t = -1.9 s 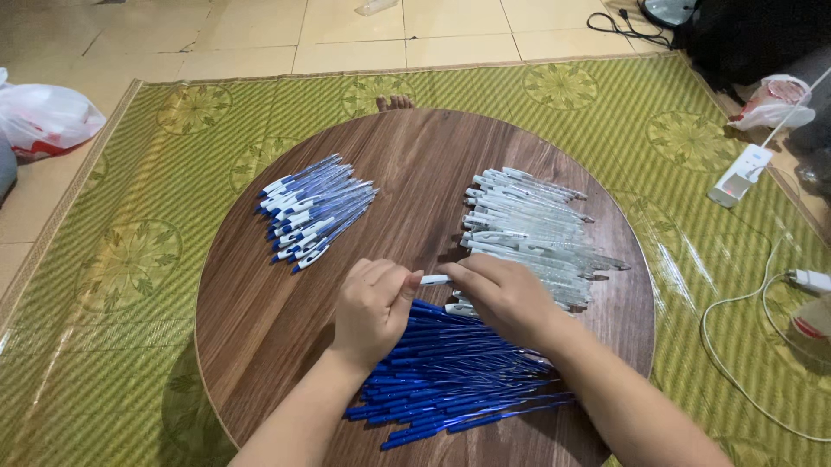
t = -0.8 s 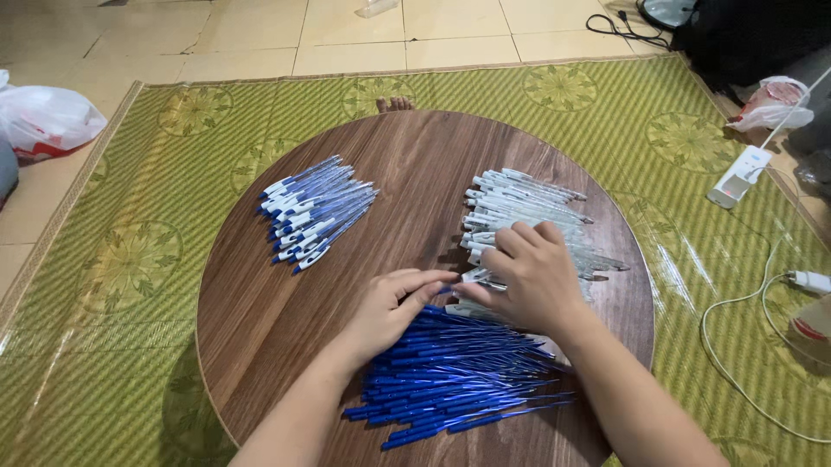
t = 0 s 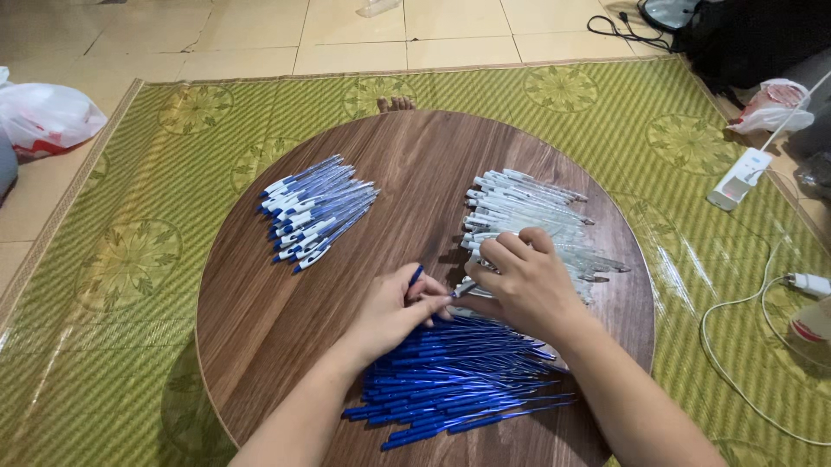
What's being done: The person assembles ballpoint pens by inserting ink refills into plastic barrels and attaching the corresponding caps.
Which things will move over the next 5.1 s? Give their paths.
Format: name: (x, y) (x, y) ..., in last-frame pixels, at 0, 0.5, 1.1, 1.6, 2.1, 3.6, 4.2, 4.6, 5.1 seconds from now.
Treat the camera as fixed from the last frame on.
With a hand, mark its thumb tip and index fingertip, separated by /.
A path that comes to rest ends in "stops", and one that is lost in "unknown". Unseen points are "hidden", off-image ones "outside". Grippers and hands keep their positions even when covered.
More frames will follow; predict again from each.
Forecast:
clear pen barrel with white clip: (478, 279) (531, 236) (553, 212) hidden hidden hidden hidden hidden hidden
blue ink refill: (438, 296) (433, 265) (434, 261) (434, 262) (413, 276) hidden hidden hidden hidden
left hand: (451, 301)/(433, 304) (422, 279)/(395, 291) (414, 272)/(402, 284) (413, 271)/(402, 284) (424, 281)/(403, 291) (432, 291)/(435, 285) (421, 278)/(426, 265) (396, 255)/(397, 248) (349, 267)/(329, 254)
right hand: (453, 295)/(477, 274) (508, 245)/(525, 233) (528, 214)/(531, 199) (517, 220)/(510, 213) (450, 274)/(444, 266) (463, 281)/(449, 281) (441, 308)/(440, 298) (432, 345)/(432, 337) (434, 331)/(434, 326)

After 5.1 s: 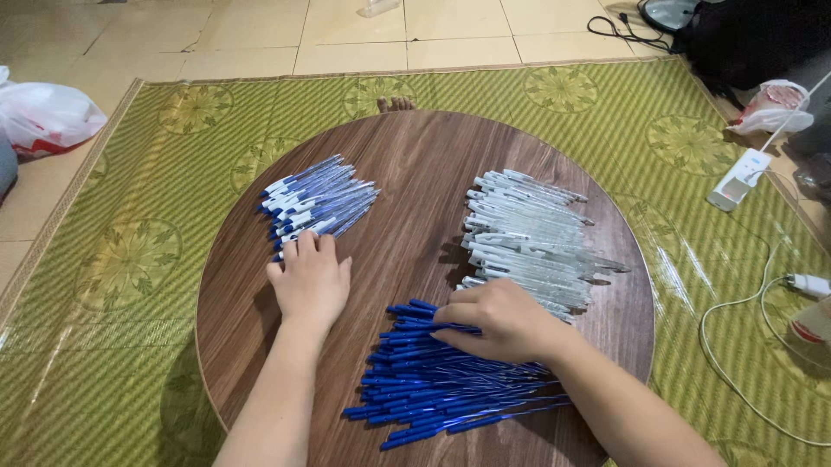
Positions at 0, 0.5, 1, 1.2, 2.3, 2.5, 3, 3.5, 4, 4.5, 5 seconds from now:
clear pen barrel with white clip: (327, 239) (355, 252) (433, 290) (448, 273) (465, 261) (461, 269) (489, 267) (541, 237) (527, 229) hidden hidden
blue ink refill: hidden hidden hidden hidden (425, 266) (411, 278) (451, 277) (442, 259) (409, 227) (443, 316) hidden
left hand: (350, 266)/(330, 253) (349, 265)/(332, 261) (451, 294)/(437, 277) (395, 253)/(435, 257) (400, 250)/(429, 261) (437, 275)/(437, 250) (440, 277)/(451, 272) (420, 264)/(429, 259) (391, 255)/(406, 235) (448, 323)/(446, 317) (443, 301)/(440, 286)
right hand: (435, 330)/(435, 324) (440, 325)/(435, 317) (454, 279)/(430, 259) (464, 275)/(445, 260) (470, 264)/(458, 253) (453, 284)/(457, 260) (463, 278)/(489, 264) (510, 243)/(523, 238) (513, 227)/(509, 215) (499, 235)/(494, 227) (596, 201)/(588, 198)

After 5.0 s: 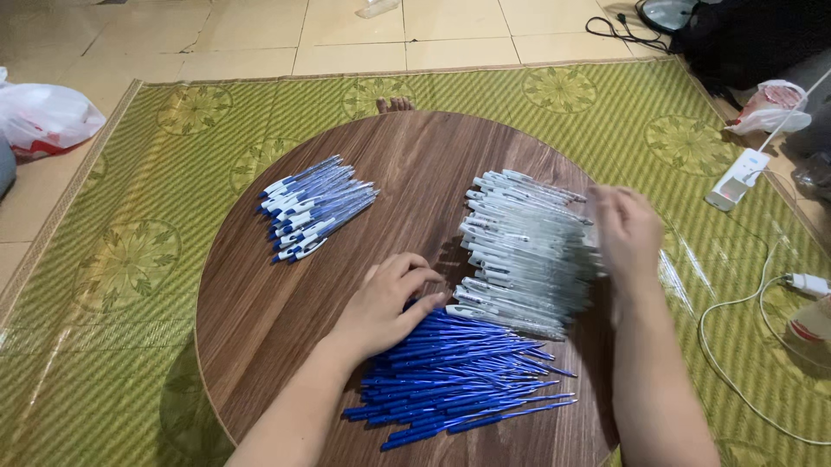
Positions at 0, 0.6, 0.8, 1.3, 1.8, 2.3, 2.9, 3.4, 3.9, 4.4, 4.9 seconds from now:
clear pen barrel with white clip: hidden (482, 223) (469, 231) (398, 235) (400, 235) (424, 237) (416, 248) (399, 229) (453, 260) (541, 222) hidden
left hand: (442, 300)/(439, 284) (441, 301)/(439, 301) (440, 304)/(434, 307) (419, 269)/(413, 262) (389, 259)/(388, 234) (412, 259)/(416, 235) (397, 260)/(390, 251) (384, 242)/(379, 237) (444, 271)/(439, 257) (349, 242)/(341, 222) (335, 252)/(329, 235)
right hand: (594, 199)/(586, 196) (622, 182)/(586, 183) (607, 181)/(577, 178) (614, 183)/(584, 181) (597, 186)/(571, 182) (591, 184)/(572, 183) (572, 189)/(557, 192) (582, 181)/(564, 180) (468, 255)/(464, 247) (533, 225)/(531, 215) (531, 220)/(528, 215)

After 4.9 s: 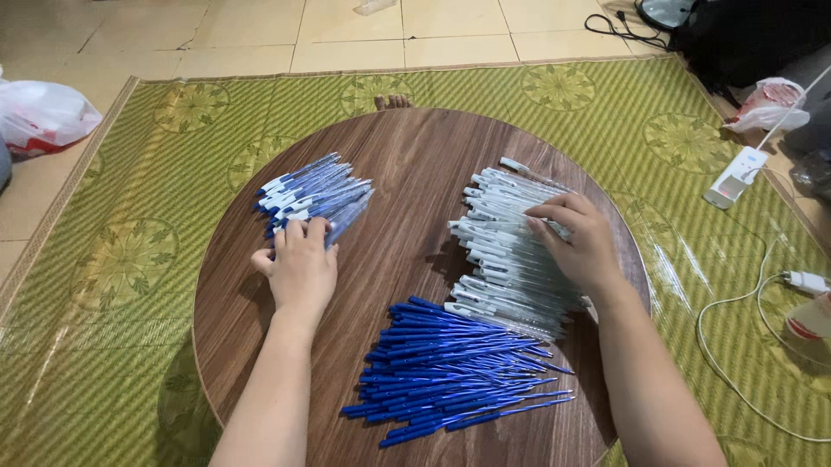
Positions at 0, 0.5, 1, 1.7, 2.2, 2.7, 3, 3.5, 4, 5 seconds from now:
clear pen barrel with white clip: (344, 224) (353, 241) (364, 252) (379, 244) (437, 276) (448, 285) (455, 284) (453, 285) (480, 267) (563, 196)
blue ink refill: hidden hidden hidden hidden hidden hidden hidden (418, 294) (449, 277) (405, 225)
left hand: (333, 251)/(326, 234) (348, 258)/(338, 251) (360, 264)/(349, 264) (371, 264)/(359, 259) (444, 285)/(435, 267) (426, 275)/(441, 275) (441, 277)/(436, 281) (453, 288)/(446, 253) (438, 279)/(457, 264) (373, 244)/(398, 231)
right hand: (529, 219)/(527, 214) (531, 216)/(528, 212) (524, 218)/(520, 211) (516, 225)/(510, 214) (458, 269)/(446, 259) (453, 288)/(440, 260) (460, 281)/(450, 266) (452, 278)/(458, 272) (455, 275)/(482, 265) (554, 200)/(566, 188)

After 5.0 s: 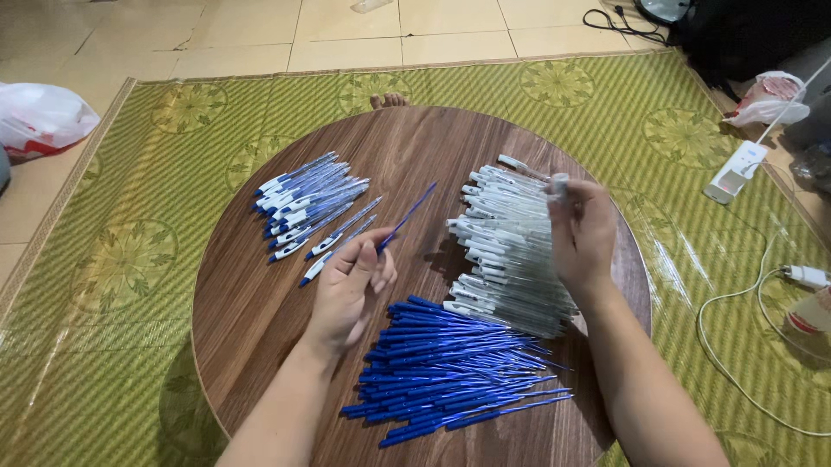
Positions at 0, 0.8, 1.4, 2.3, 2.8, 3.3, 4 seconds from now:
clear pen barrel with white clip: (560, 192) (504, 216) hidden hidden hidden hidden hidden
blue ink refill: (401, 223) (432, 317) hidden hidden hidden hidden hidden
clear pen barrel with white clip: (336, 249) (336, 249) (344, 249) (443, 281) (457, 279) (461, 266) (468, 261)
left hand: (370, 242)/(394, 229) (436, 330)/(434, 320) (350, 270)/(336, 264) (454, 296)/(438, 275) (423, 269)/(441, 270) (416, 261)/(438, 263) (401, 256)/(405, 293)
right hand: (551, 196)/(563, 184) (514, 225)/(491, 217) (510, 222)/(497, 210) (448, 276)/(438, 260) (459, 279)/(453, 265) (463, 265)/(458, 256) (477, 258)/(464, 252)

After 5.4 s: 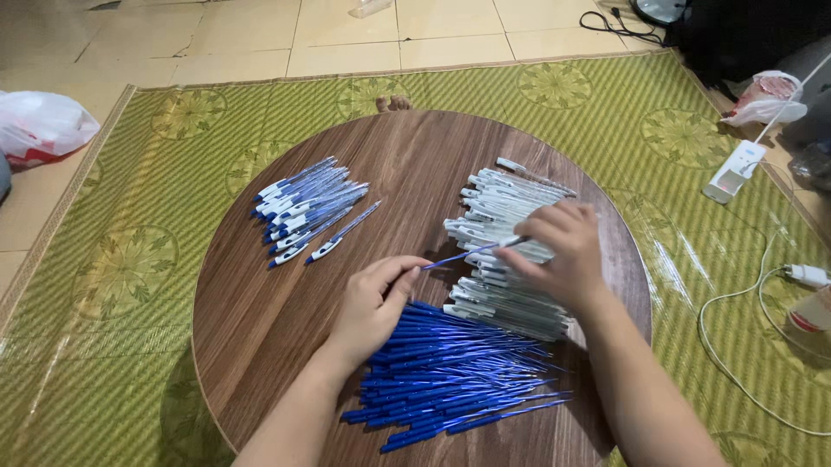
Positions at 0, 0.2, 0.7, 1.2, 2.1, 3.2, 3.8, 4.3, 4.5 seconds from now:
clear pen barrel with white clip: (519, 240) (569, 219) (552, 229) (505, 233) hidden hidden hidden hidden hidden
blue ink refill: (441, 262) (432, 250) (412, 240) (441, 325) hidden hidden hidden hidden hidden
blue and white ballpoint pen: (343, 232) (343, 232) (343, 232) (343, 232) (347, 230) (447, 272) (449, 283) (447, 270) (449, 278)
left hand: (418, 266)/(430, 261) (403, 260)/(419, 255) (391, 264)/(405, 245) (456, 342)/(450, 322) (352, 262)/(339, 247) (426, 277)/(431, 264) (429, 280)/(430, 283) (396, 255)/(403, 281) (433, 280)/(441, 268)
right hand: (495, 248)/(517, 238) (536, 216)/(546, 214) (518, 219)/(524, 211) (487, 240)/(491, 224) (485, 252)/(489, 236) (459, 270)/(447, 256) (455, 283)/(448, 269) (455, 270)/(451, 260) (445, 279)/(442, 262)

